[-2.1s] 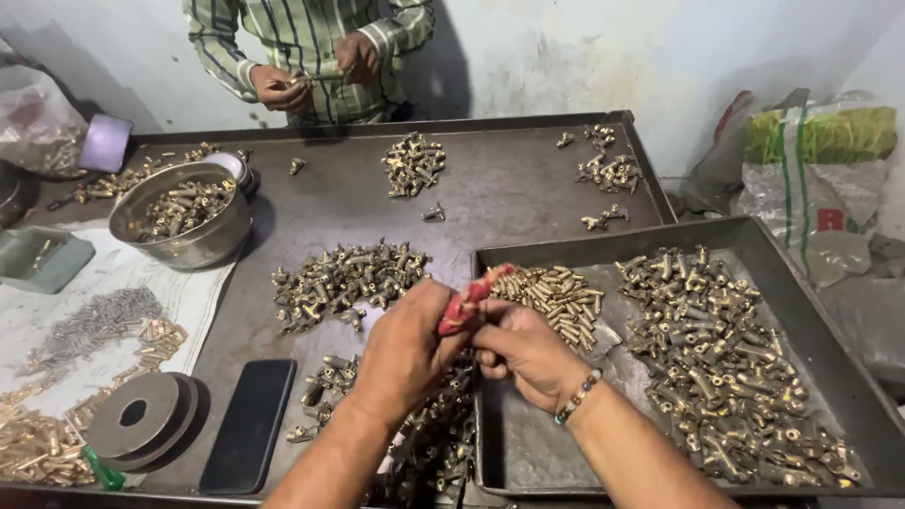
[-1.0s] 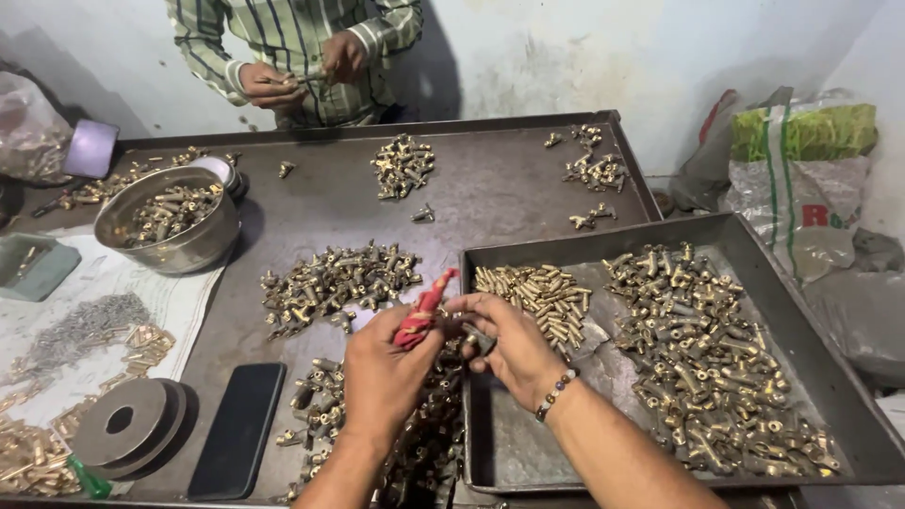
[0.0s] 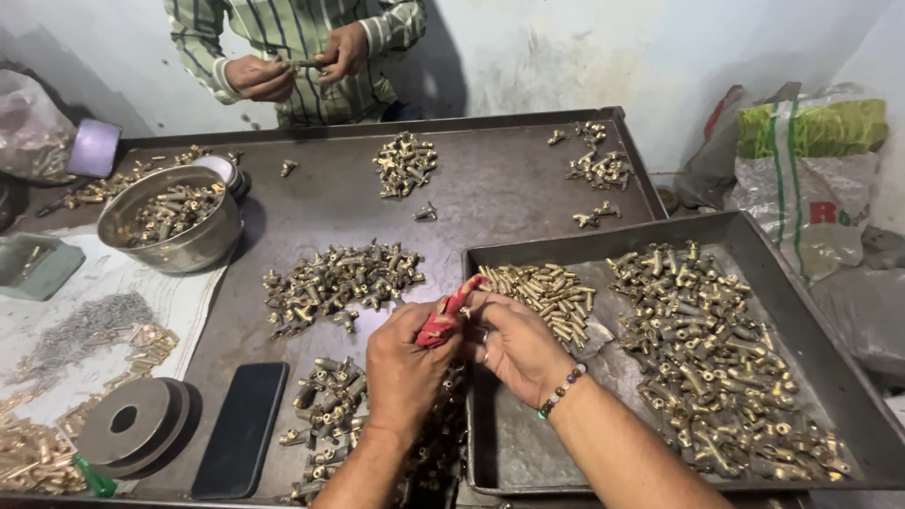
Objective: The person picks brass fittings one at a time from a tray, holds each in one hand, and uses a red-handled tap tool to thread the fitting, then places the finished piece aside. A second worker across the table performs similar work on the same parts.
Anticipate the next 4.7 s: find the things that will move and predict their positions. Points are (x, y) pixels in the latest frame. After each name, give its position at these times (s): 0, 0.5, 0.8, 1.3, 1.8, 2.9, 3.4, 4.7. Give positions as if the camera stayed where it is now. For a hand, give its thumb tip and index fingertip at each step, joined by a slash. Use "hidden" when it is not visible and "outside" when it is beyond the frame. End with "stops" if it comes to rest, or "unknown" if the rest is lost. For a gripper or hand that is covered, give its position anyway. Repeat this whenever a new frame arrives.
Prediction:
red cloth-wrapped tap tool: (445, 315) (439, 305) (435, 315) (425, 333) (340, 280) (321, 346) (333, 369) (401, 373)
dark brass fitting: (477, 331) (463, 313) (474, 300) (459, 346) (348, 318) hidden hidden hidden
left hand: (457, 333)/(446, 308) (450, 319)/(436, 303) (451, 332)/(438, 309) (442, 352)/(441, 332) (345, 300)/(337, 294) (330, 370)/(312, 367) (330, 382)/(322, 373) (428, 397)/(422, 387)
right hand: (477, 308)/(457, 301) (469, 300)/(456, 308) (485, 292)/(468, 294) (459, 324)/(452, 348) (464, 308)/(475, 293) (456, 329)/(461, 313) (413, 391)/(410, 372) (528, 334)/(527, 330)

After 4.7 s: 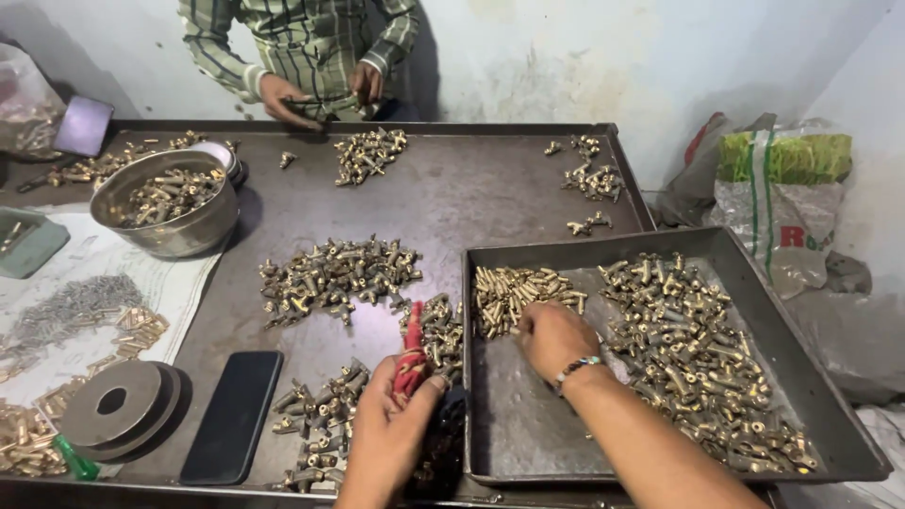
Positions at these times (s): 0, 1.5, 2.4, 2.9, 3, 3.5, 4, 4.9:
red cloth-wrapped tap tool: (412, 359) (472, 337) (405, 294) (330, 254) (330, 253) (349, 344) (420, 308) (435, 339)
dark brass fitting: (448, 392) (509, 339) hidden hidden hidden hidden hidden hidden
dark brass fitting: hidden hidden hidden hidden hidden hidden (461, 327) (464, 355)
left hand: (437, 383)/(431, 374) (480, 355)/(465, 337) (414, 319)/(400, 309) (335, 271)/(321, 264) (329, 271)/(315, 263) (354, 367)/(337, 353) (444, 329)/(438, 329) (460, 365)/(456, 353)
right hand: (528, 331)/(528, 327) (541, 276)/(479, 284) (468, 344)/(504, 253) (468, 330)/(477, 302) (469, 330)/(478, 300) (464, 335)/(469, 312) (479, 316)/(455, 327) (511, 341)/(516, 347)

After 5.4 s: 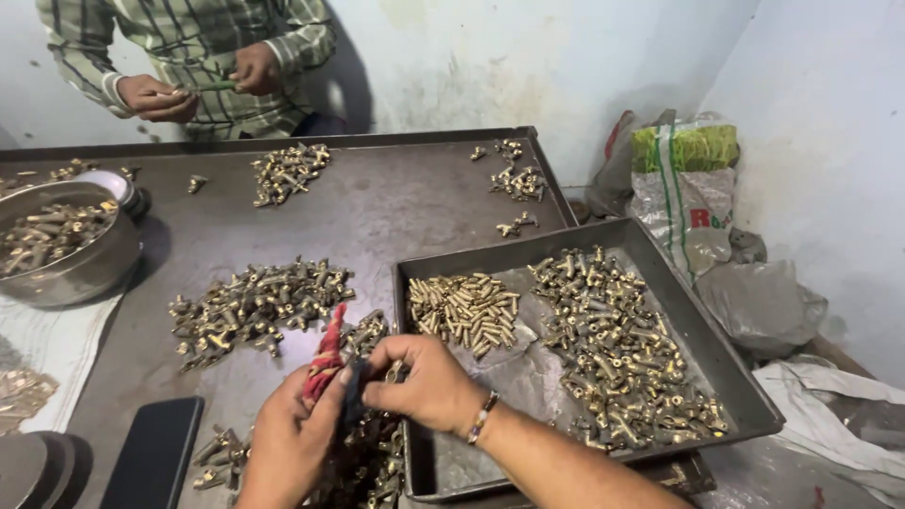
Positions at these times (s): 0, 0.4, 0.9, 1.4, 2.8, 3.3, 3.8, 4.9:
red cloth-wrapped tap tool: (327, 359) (319, 371) (354, 373) (351, 373) (259, 298) (233, 299) (280, 407) (334, 367)
dark brass fitting: (353, 379) (341, 399) (389, 365) (382, 357) (266, 340) hidden hidden hidden
small brass pin: (396, 372) (356, 398) hidden hidden hidden hidden hidden hidden
left hand: (342, 382)/(344, 376) (332, 388)/(344, 391) (369, 385)/(351, 355) (363, 386)/(348, 379) (255, 324)/(241, 321) (235, 323)/(221, 314) (275, 431)/(270, 416) (353, 392)/(355, 378)
right hand: (364, 394)/(369, 379) (363, 396)/(370, 386) (385, 354)/(388, 352) (383, 352)/(385, 345) (384, 361)/(400, 281) (379, 352)/(390, 292) (369, 368)/(360, 340) (455, 358)/(481, 343)

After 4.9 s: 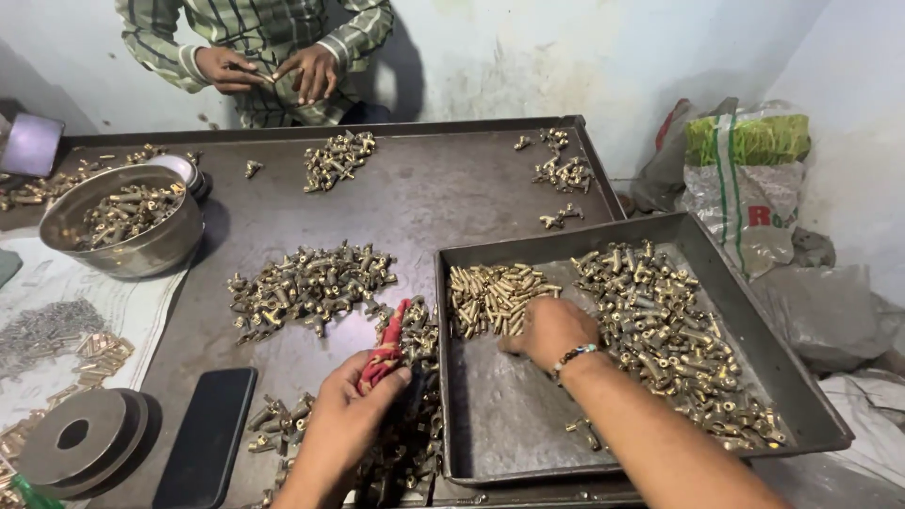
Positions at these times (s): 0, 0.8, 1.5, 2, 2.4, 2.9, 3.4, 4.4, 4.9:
red cloth-wrapped tap tool: (386, 351) (417, 327) (399, 320) (440, 344) (431, 339) (445, 352) (371, 323) (275, 334) (286, 393)
dark brass fitting: hidden (439, 338) (429, 324) (462, 332) (480, 333) hidden hidden hidden hidden
left hand: (403, 376)/(405, 363) (436, 346)/(419, 343) (418, 339)/(423, 340) (446, 356)/(440, 323) (450, 347)/(430, 336) (475, 363)/(452, 337) (366, 346)/(362, 325) (274, 351)/(264, 332) (267, 409)/(263, 397)
right hand: (503, 350)/(531, 337) (450, 351)/(448, 339) (461, 325)/(465, 319) (461, 327)/(465, 320) (497, 281)/(445, 311) (491, 314)/(430, 299) (434, 344)/(449, 278) (437, 339)/(448, 308) (437, 344)/(443, 320)

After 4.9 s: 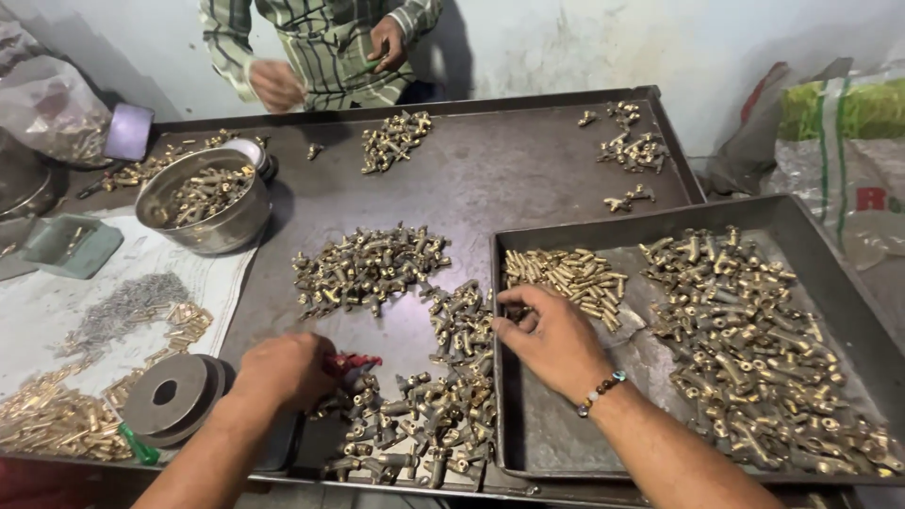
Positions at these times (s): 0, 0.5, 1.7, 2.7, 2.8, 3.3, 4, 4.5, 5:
red cloth-wrapped tap tool: (348, 363) (352, 381) (443, 324) (471, 300) (435, 296) (489, 332) (512, 327) (528, 330) (482, 306)
dark brass fitting: hidden hidden hidden (496, 327) (469, 318) (525, 321) hidden hidden (517, 312)
left hand: (330, 377)/(327, 365) (331, 414)/(333, 386) (462, 351)/(456, 340) (478, 321)/(479, 319) (462, 317)/(459, 320) (499, 339)/(482, 317) (509, 345)/(489, 342) (522, 345)/(522, 312) (492, 322)/(482, 311)
right hand: (495, 325)/(502, 301) (496, 331)/(498, 310) (586, 335)/(610, 320) (514, 342)/(516, 329) (521, 323)/(518, 321) (521, 313)/(512, 311) (531, 361)/(488, 312) (541, 349)/(520, 254) (515, 334)/(505, 298)

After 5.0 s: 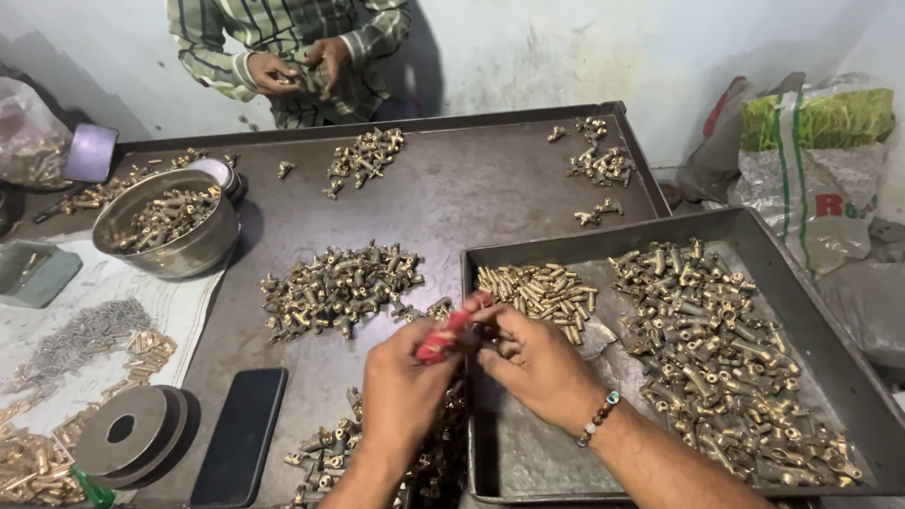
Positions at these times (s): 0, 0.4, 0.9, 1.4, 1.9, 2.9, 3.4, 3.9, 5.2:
red cloth-wrapped tap tool: (448, 332) (452, 342) (381, 263) (388, 244) (420, 315) (395, 378) (417, 363) (458, 370) (420, 319)
dark brass fitting: (484, 336) (483, 344) (396, 300) hidden hidden hidden hidden hidden hidden
dark brass fitting: hidden hidden hidden hidden hidden (434, 354) (550, 274) hidden hidden
small brass pin: hidden hidden hidden hidden hidden hidden hidden (535, 343) (473, 342)
left hand: (459, 349)/(449, 337) (460, 357)/(450, 344) (383, 282)/(379, 273) (392, 260)/(374, 258) (409, 328)/(406, 319) (422, 384)/(416, 366) (451, 370)/(449, 368) (477, 393)/(468, 380) (437, 324)/(431, 343)
right hand: (482, 359)/(472, 323) (479, 366)/(469, 332) (490, 337)/(494, 286) (493, 336)/(489, 300) (490, 340)/(488, 316) (452, 395)/(444, 356) (539, 283)/(532, 273) (545, 341)/(543, 335) (485, 346)/(482, 351)

